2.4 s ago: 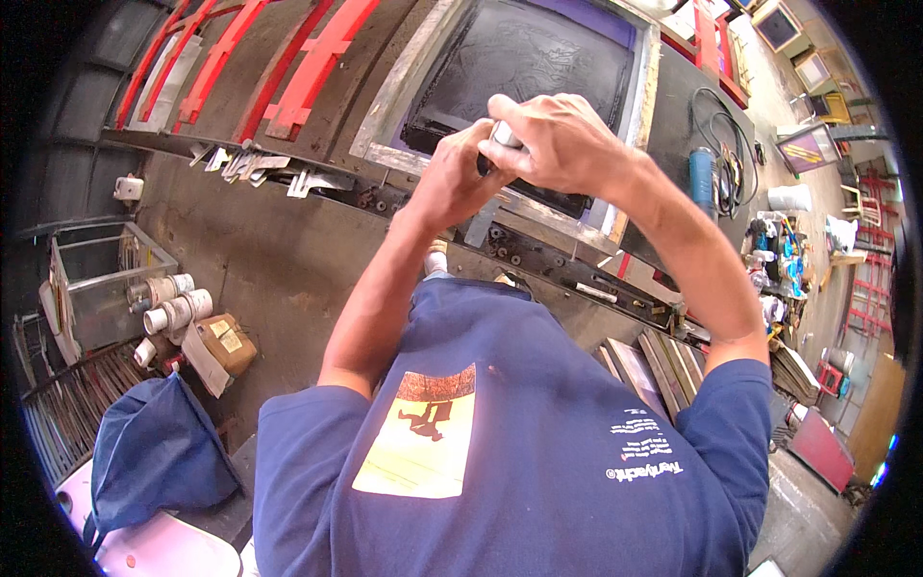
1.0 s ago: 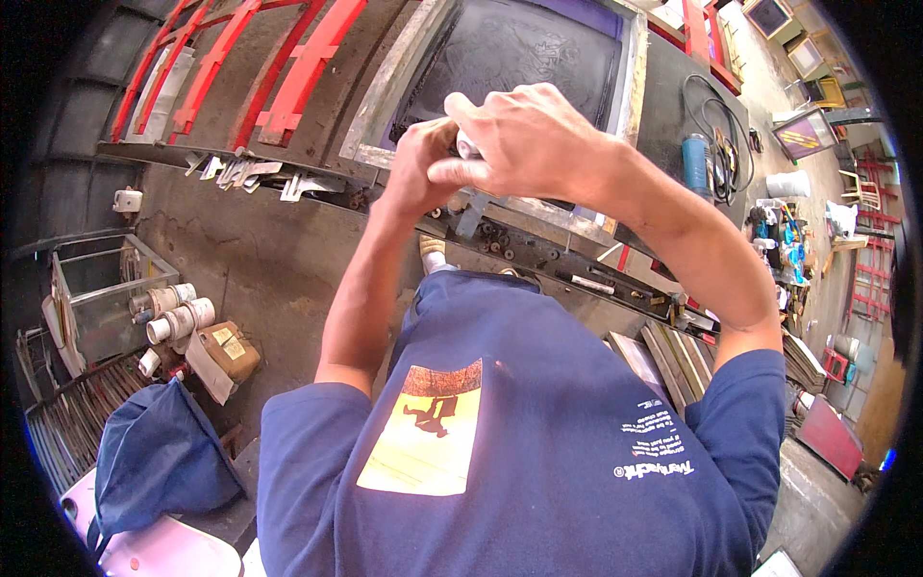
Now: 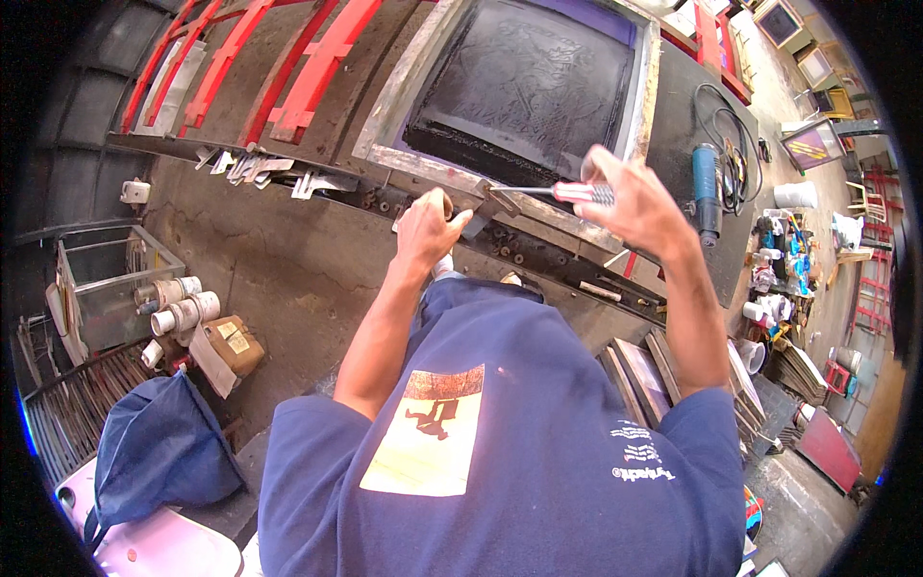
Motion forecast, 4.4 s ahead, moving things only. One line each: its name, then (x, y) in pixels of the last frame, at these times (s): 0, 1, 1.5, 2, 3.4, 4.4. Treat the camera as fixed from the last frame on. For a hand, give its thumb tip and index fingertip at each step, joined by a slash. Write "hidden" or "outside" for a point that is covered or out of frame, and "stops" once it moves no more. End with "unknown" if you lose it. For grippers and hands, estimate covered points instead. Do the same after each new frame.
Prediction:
screwdriver with red and silver handle: (565, 192) (594, 237) (550, 190) (552, 211) (474, 335) (444, 338)
T-shaped metal bracket: (486, 208) (472, 190) (488, 215) (479, 231) hidden hidden
left hand: (472, 218)/(448, 205) (475, 206)/(475, 216) (481, 236)/(482, 245) (461, 261)/(453, 266) (424, 333)/(439, 328) (441, 332)/(446, 332)
right hand: (586, 203)/(588, 175) (581, 235)/(579, 240) (531, 202)/(527, 199) (547, 237)/(540, 231) (478, 345)/(476, 345) (558, 299)/(564, 295)

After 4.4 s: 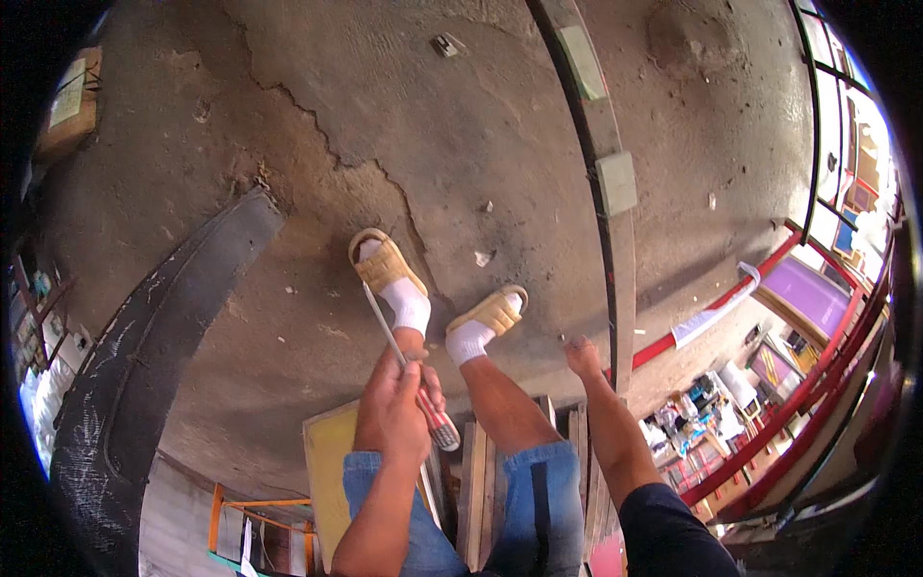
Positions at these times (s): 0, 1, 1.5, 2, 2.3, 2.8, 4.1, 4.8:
screwdriver with red and silver handle: (414, 378) (350, 349) (392, 115) (306, 85) (268, 156) (322, 105) (430, 20) outside
left hand: (414, 358)/(424, 363) (303, 332)/(332, 352) (343, 51)/(360, 106) (271, 40)/(278, 80) (236, 126)/(252, 150) (297, 75)/(314, 106) outside/(430, 25) outside
right hand: (563, 344)/(568, 340) (525, 319)/(522, 313) (714, 181)/(707, 199) (702, 133)/(702, 143) (683, 126)/(686, 123) (670, 102)/(668, 100) outside (538, 15)/(516, 30)

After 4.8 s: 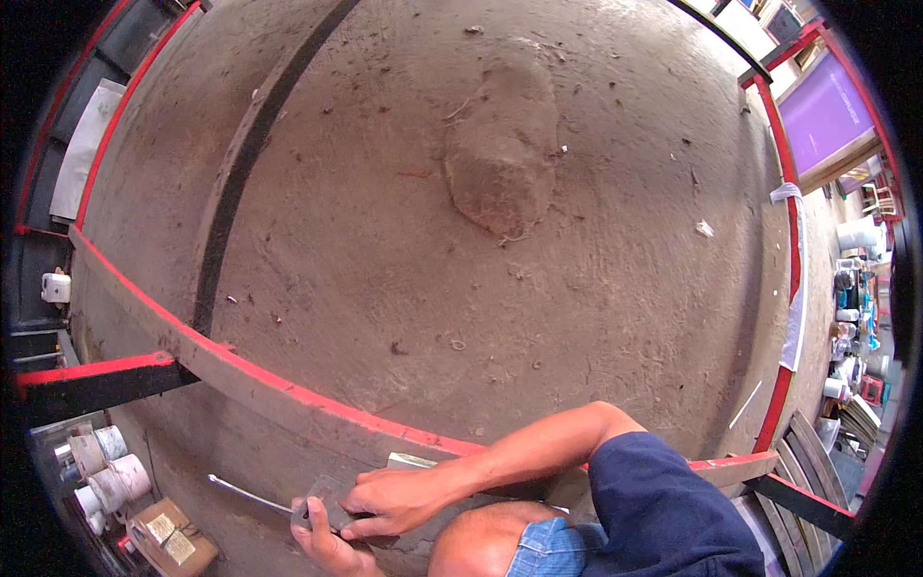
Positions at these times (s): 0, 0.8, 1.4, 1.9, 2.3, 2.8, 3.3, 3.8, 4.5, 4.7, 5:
screwdriver with red and silver handle: (296, 512) (320, 558) outside outside (319, 575) outside outside outside outside outside outside
T-shaped metal bracket: (329, 508) (349, 553) outside outside outside outside outside outside outside outside outside
left hand: (307, 503)/(309, 494) (309, 544)/(321, 551) (314, 575)/(314, 572) (308, 572)/(310, 572) (312, 559)/(318, 562) (335, 569)/(339, 568) outside (346, 575)/outside outside outside outside
right hand: (348, 536)/(364, 518) (549, 280)/(563, 279) (546, 367)/(544, 353) (555, 347)/(558, 349) (771, 323)/(757, 345) (765, 444)/(755, 458) (718, 475)/(731, 464) (694, 497)/(715, 493) (743, 417)/(753, 398) (702, 301)/(713, 288) (482, 144)/(490, 131)

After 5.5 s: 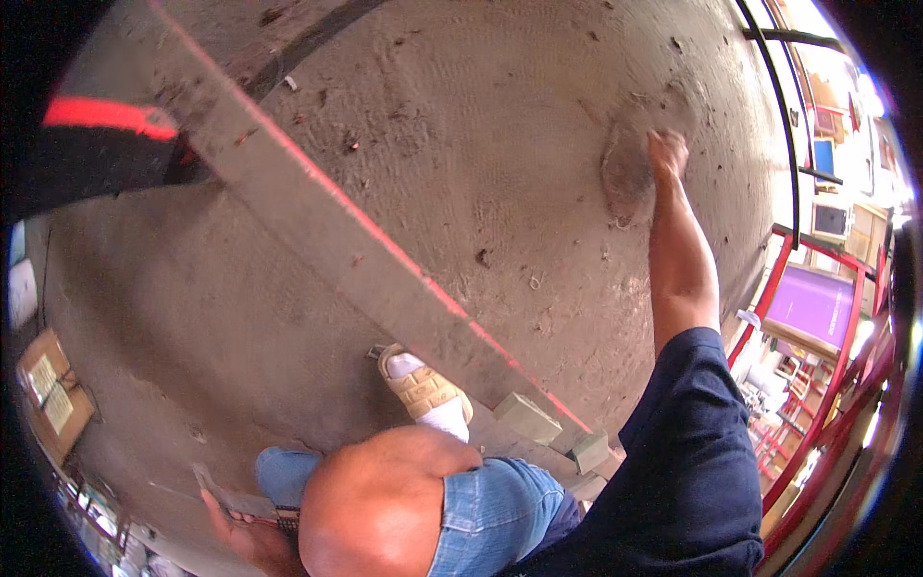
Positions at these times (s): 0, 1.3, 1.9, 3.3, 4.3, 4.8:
screwdriver with red and silver handle: (238, 514) (273, 531) (336, 513) outside hidden hidden
T-shaped metal bracket: (234, 499) (289, 517) (361, 509) outside hidden hidden
left hand: (197, 494)/(213, 468) (249, 515)/(261, 511) (323, 514)/(336, 506) outside unknown
right hand: (649, 132)/(656, 131) (526, 90)/(516, 111) (672, 313)/(635, 355) outside unknown

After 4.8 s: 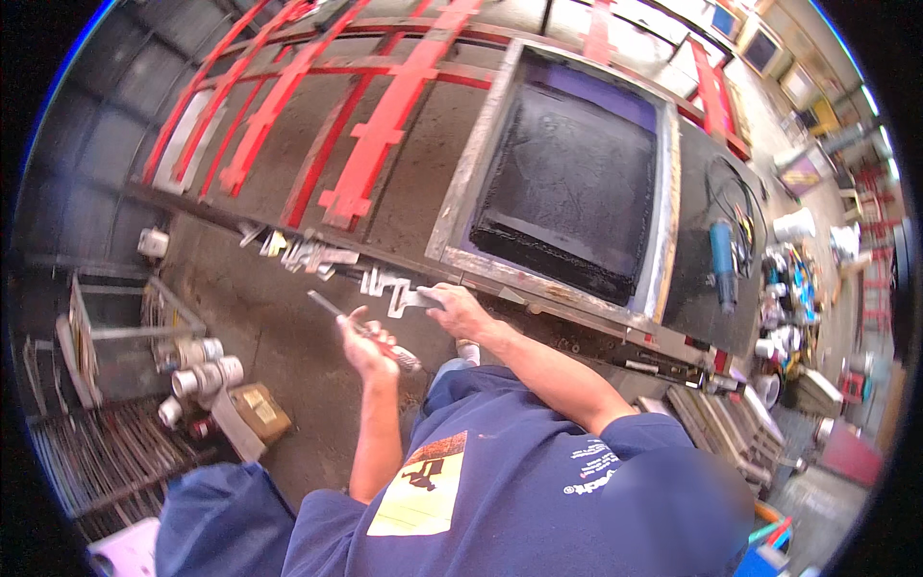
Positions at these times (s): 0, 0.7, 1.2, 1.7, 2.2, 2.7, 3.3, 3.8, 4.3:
screwdriver with red and silver handle: (368, 335) (479, 319) (561, 340) (537, 333) hidden hidden hidden hidden hidden
T-shaped metal bracket: (414, 299) (447, 299) hidden hidden hidden hidden hidden hidden hidden
screen printing frame with black ink: (565, 185) (565, 185) (565, 185) (565, 185) (577, 188) (672, 157) (840, 370) (812, 384) (794, 362)
left hand: (338, 319)/(362, 312) (469, 300)/(486, 306) (515, 322)/(532, 327) (395, 246)/(401, 242) (450, 163)/(448, 173) (459, 115)/(461, 107) (809, 262)/(796, 254) (837, 355)/(831, 338) (813, 298)/(808, 303)
right hand: (429, 314)/(421, 290) (491, 348)/(499, 317) (563, 347)/(565, 326) (652, 307)/(668, 298) (650, 272)/(638, 293) (712, 318)/(686, 322) (754, 488)/(749, 472) (733, 472)/(724, 455) (745, 442)/(727, 439)

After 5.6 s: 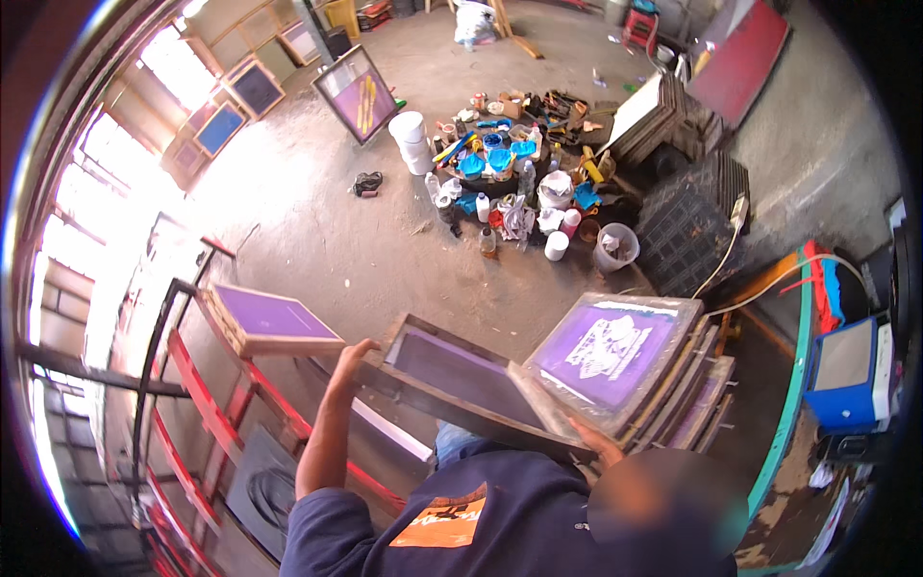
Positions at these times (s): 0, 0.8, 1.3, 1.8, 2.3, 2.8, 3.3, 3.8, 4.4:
screen printing frame with black ink: (469, 382) (527, 332) (580, 319) (618, 327) (634, 336) (634, 336) (621, 328) (610, 323) (578, 287)
purple screen frame with white design: (609, 351) (609, 351) (609, 351) (609, 351) (609, 351) (609, 351) (613, 350) (600, 343) (580, 307)
wooden screen frame: (660, 384) (660, 384) (660, 384) (660, 384) (660, 384) (660, 384) (638, 358) (622, 346) (605, 303)
left hand: (372, 344)/(379, 349) (527, 229)/(525, 236) (627, 261)/(621, 263) (659, 271)/(644, 276) (702, 302)/(693, 302) (703, 309)/(696, 309) (689, 292)/(681, 282) (662, 288)/(671, 288) (606, 248)/(598, 230)
right hand: (568, 414)/(572, 419) (528, 429)/(514, 431) (508, 396)/(497, 390) (562, 419)/(552, 402) (587, 454)/(569, 458) (611, 444)/(592, 458) (594, 431)/(579, 431) (583, 422)/(578, 427) (582, 324)/(606, 334)

